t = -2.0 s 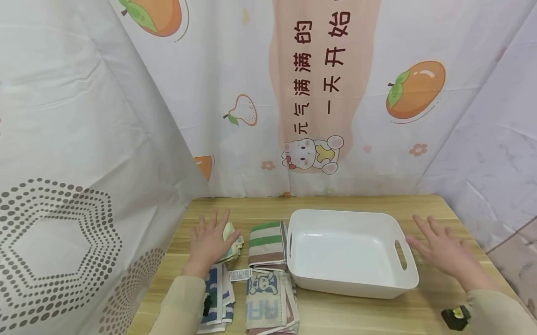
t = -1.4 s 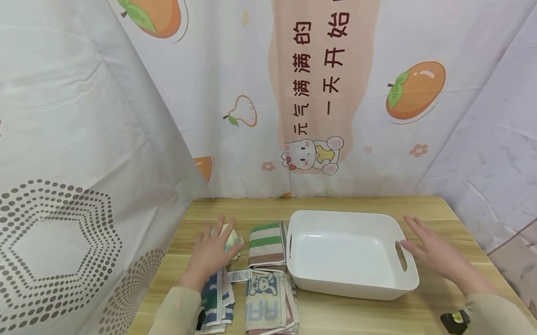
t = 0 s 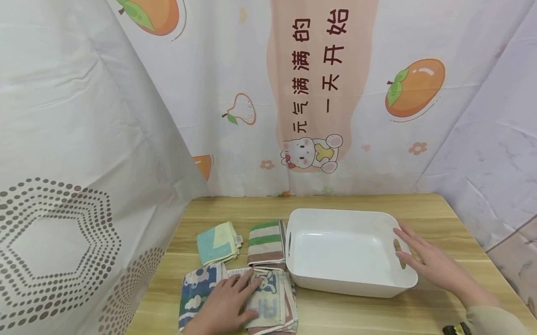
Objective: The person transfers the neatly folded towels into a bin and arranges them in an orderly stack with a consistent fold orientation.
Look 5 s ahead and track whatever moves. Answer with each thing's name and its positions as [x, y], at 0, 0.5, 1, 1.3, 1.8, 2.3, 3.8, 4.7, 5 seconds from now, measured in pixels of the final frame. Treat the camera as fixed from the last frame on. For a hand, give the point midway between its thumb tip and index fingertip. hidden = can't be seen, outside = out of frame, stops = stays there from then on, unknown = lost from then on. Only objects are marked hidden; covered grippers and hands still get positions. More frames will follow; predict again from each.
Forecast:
cream and pink towel with blue bear print: [271, 301] [271, 301] [271, 301] [271, 301] [271, 301] [271, 301] [271, 301] [266, 297] [261, 292]
left hand: [260, 299] [259, 304] [262, 308] [262, 310] [263, 309] [259, 301] [252, 301] [253, 283] [246, 278]

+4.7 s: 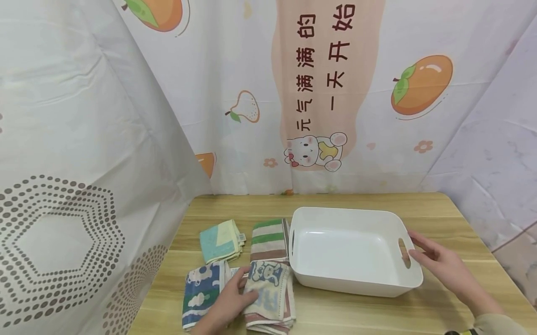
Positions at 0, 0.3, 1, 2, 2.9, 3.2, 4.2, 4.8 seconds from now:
cream and pink towel with blue bear print: [269, 296] [265, 291] [254, 274] [261, 244] [279, 226] [285, 225] [303, 223] [308, 227]
left hand: [256, 282] [249, 276] [239, 261] [246, 234] [261, 217] [268, 215] [286, 213] [292, 215]
right hand: [412, 242] [412, 243] [411, 244] [406, 243] [398, 241] [399, 238] [347, 219] [334, 214]

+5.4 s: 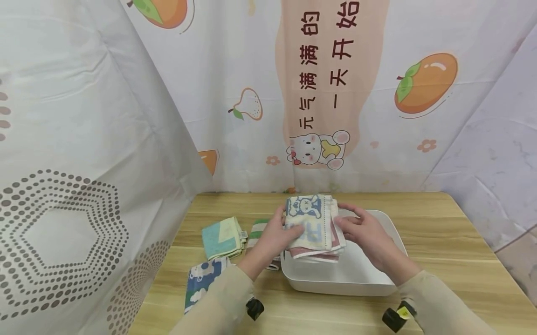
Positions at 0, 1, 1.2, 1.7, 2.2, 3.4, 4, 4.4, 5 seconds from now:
cream and pink towel with blue bear print: [313, 227] [322, 219] [324, 218] [326, 221] [329, 228] [330, 240] [331, 249] stops
left hand: [296, 215] [305, 204] [307, 200] [315, 210] [318, 216] [319, 232] [319, 238] [319, 239] [317, 243]
right hand: [336, 212] [332, 214] [335, 212] [338, 216] [340, 222] [342, 234] [340, 241] [341, 243] [349, 245]

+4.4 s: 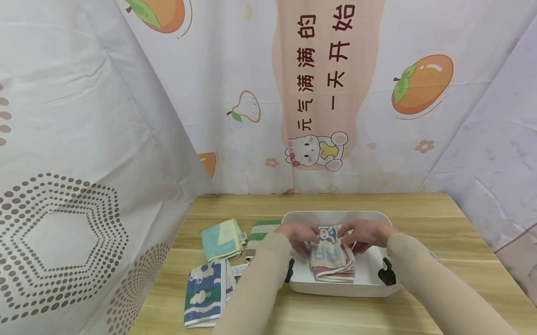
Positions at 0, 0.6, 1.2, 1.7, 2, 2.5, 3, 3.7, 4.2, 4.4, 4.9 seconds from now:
left hand: [318, 240] [316, 244] [316, 246] [316, 245] [315, 242] [313, 236] [307, 230] [283, 221] [262, 223] [255, 223] [244, 226]
right hand: [340, 244] [348, 245] [350, 250] [352, 250] [353, 247] [355, 243] [360, 235] [377, 224] [387, 224] [391, 225] [394, 228]

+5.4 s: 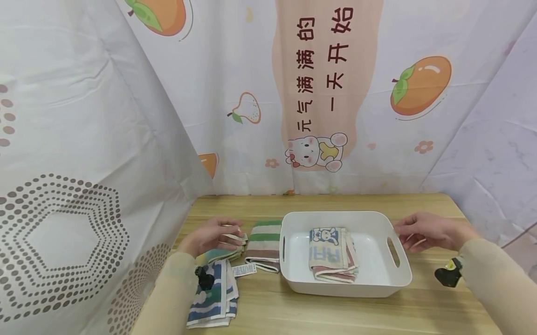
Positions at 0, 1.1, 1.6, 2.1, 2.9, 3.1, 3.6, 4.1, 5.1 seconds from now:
left hand: [237, 229] [211, 228] [203, 232] [198, 237] [199, 239] [200, 239] [198, 239] [204, 237] [209, 237]

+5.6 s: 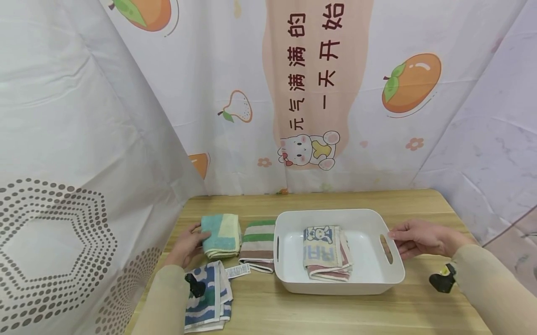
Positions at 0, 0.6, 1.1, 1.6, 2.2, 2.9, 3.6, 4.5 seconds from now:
teal and pale yellow towel: [221, 234] [222, 224] [226, 216] [231, 209] [237, 204] [245, 201] [255, 199] [271, 199]
left hand: [202, 230] [203, 220] [206, 211] [212, 203] [217, 199] [226, 196] [236, 193] [253, 192]

